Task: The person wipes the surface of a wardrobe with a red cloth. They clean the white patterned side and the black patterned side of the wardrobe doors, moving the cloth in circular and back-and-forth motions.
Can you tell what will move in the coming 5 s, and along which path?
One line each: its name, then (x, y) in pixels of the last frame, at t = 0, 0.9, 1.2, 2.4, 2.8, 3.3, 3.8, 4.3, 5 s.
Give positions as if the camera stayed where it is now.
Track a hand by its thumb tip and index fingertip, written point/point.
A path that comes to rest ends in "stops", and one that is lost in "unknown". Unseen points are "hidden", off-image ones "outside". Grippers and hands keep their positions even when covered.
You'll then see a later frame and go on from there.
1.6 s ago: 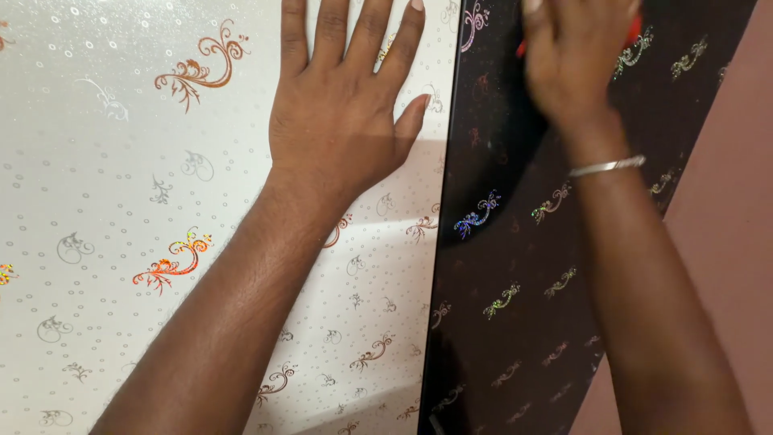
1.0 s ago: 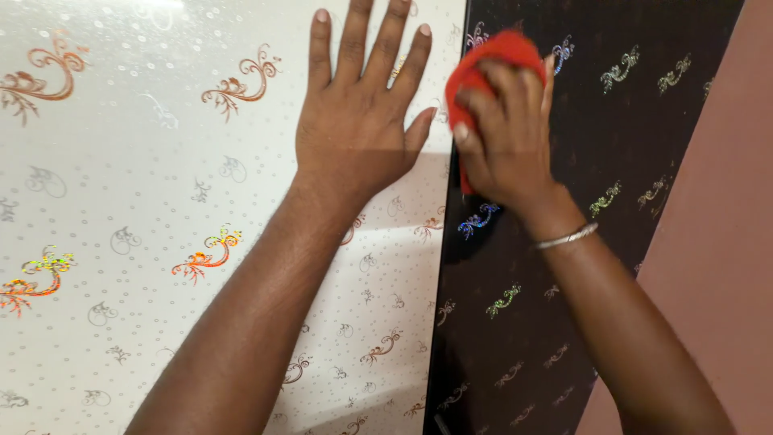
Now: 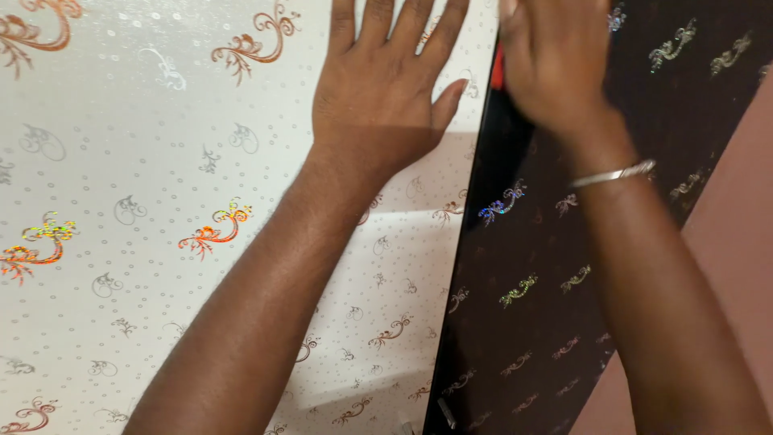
red cloth: hidden (556, 33) (565, 36) (541, 48) (597, 54) (643, 64) (701, 96) (700, 117) (712, 129)
left hand: (461, 84)/outside (461, 85)/outside (461, 89)/outside (464, 91)/outside (506, 149)/(508, 71) (537, 182)/(550, 118) (534, 181)/(545, 119) stops

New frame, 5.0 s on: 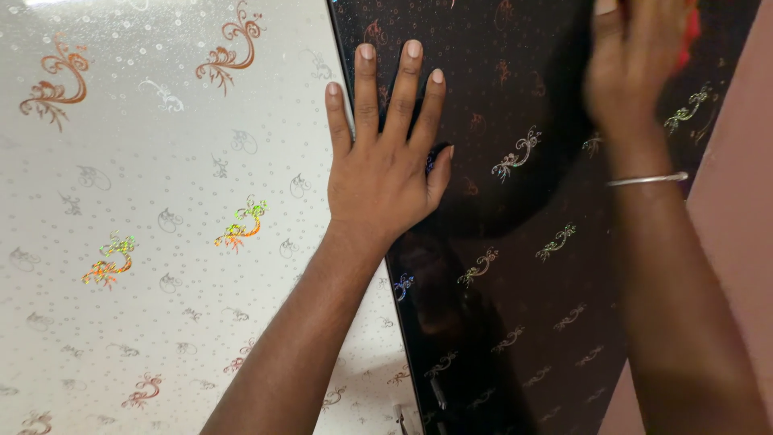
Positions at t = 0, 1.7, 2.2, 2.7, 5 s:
red cloth: (686, 30) hidden hidden hidden (478, 45)
left hand: (446, 144)/(433, 74) (430, 177)/(428, 135) (420, 178)/(422, 138) (421, 179)/(423, 140) (417, 235)/(415, 207)

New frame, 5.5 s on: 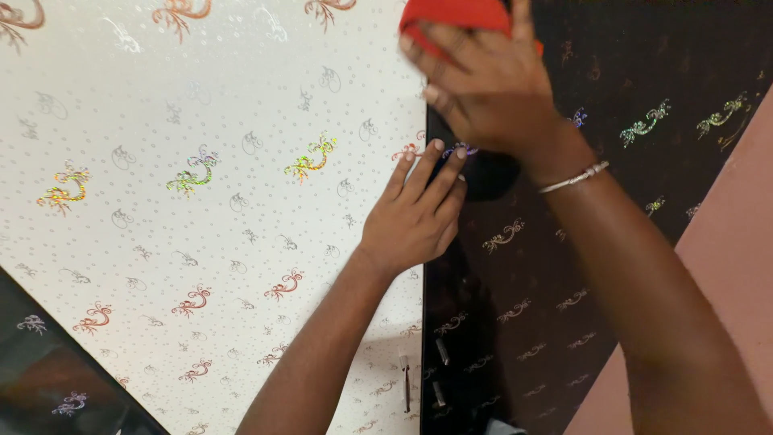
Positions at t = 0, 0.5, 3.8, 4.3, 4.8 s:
red cloth: (459, 22) (555, 3) hidden hidden (732, 72)
right hand: (431, 84)/(413, 44) (471, 8)/(460, 9) unknown

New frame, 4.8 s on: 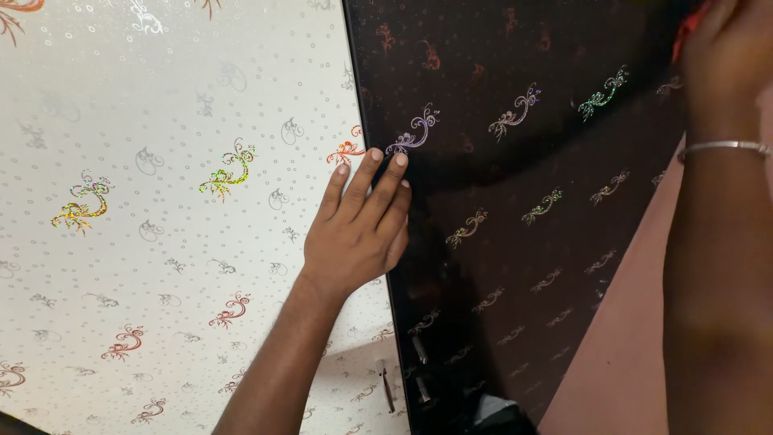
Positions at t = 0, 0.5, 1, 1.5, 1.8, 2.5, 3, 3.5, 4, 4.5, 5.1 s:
red cloth: (690, 29) (648, 97) (450, 142) (454, 144) (581, 68) (686, 81) (574, 108) (520, 106) (410, 110) (409, 162) (452, 153)
left hand: (400, 211)/(403, 185) (405, 212)/(406, 186) (403, 214)/(406, 186) (402, 213)/(402, 189) (401, 215)/(403, 190) (404, 212)/(403, 191) (403, 212)/(404, 188) (401, 209)/(400, 186) (388, 210)/(383, 197) (382, 244)/(376, 207) (375, 254)/(376, 219)
right hand: (730, 17)/outside (653, 95)/(670, 83) (441, 144)/(451, 122) (448, 154)/(449, 136) (589, 78)/(599, 58) (699, 80)/(719, 45) (570, 114)/(605, 83) (496, 117)/(517, 68) (396, 114)/(390, 67) (378, 195)/(357, 164) (432, 166)/(443, 122)

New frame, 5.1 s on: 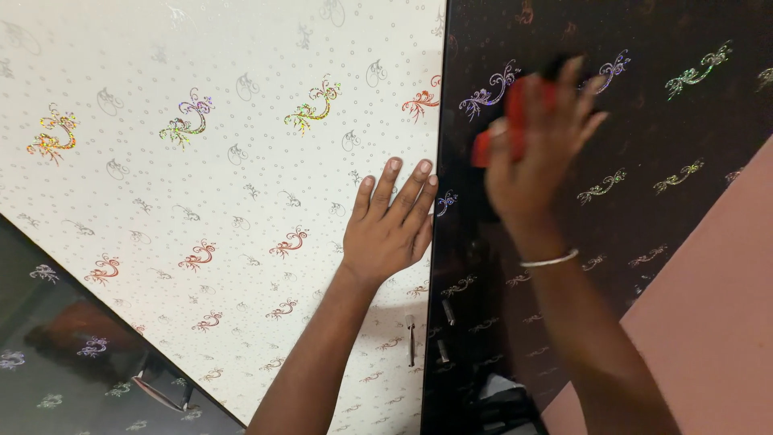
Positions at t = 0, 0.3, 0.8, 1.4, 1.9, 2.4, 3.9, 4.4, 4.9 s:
red cloth: (519, 116) (528, 132) (581, 107) outside outside (755, 112) (463, 73) (490, 124) (652, 67)
right hand: (496, 128)/(517, 83) (512, 141)/(522, 99) (565, 114)/(576, 71) outside outside (759, 121)/outside (461, 99)/(455, 57) (484, 139)/(481, 115) (647, 89)/(660, 52)

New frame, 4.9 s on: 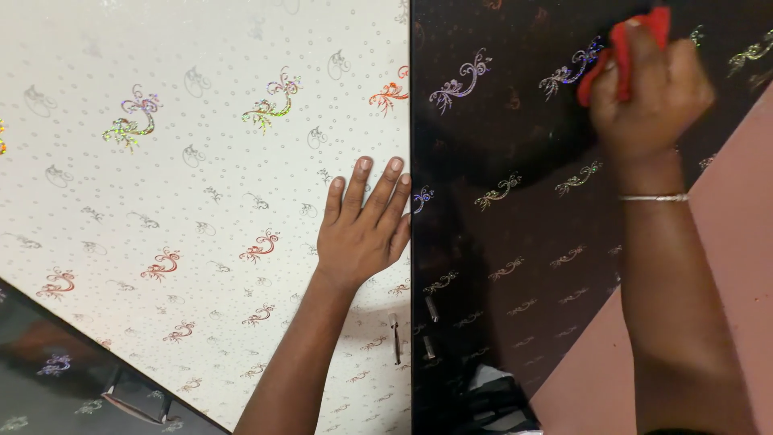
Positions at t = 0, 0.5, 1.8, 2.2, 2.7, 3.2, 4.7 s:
red cloth: (626, 53) (742, 39) (701, 157) (604, 154) (640, 128) (712, 73) hidden
right hand: (621, 77)/(632, 38) (760, 50)/(769, 21) (702, 154)/(724, 138) (590, 160)/(614, 134) (630, 140)/(647, 110) (708, 76)/(739, 44) unknown

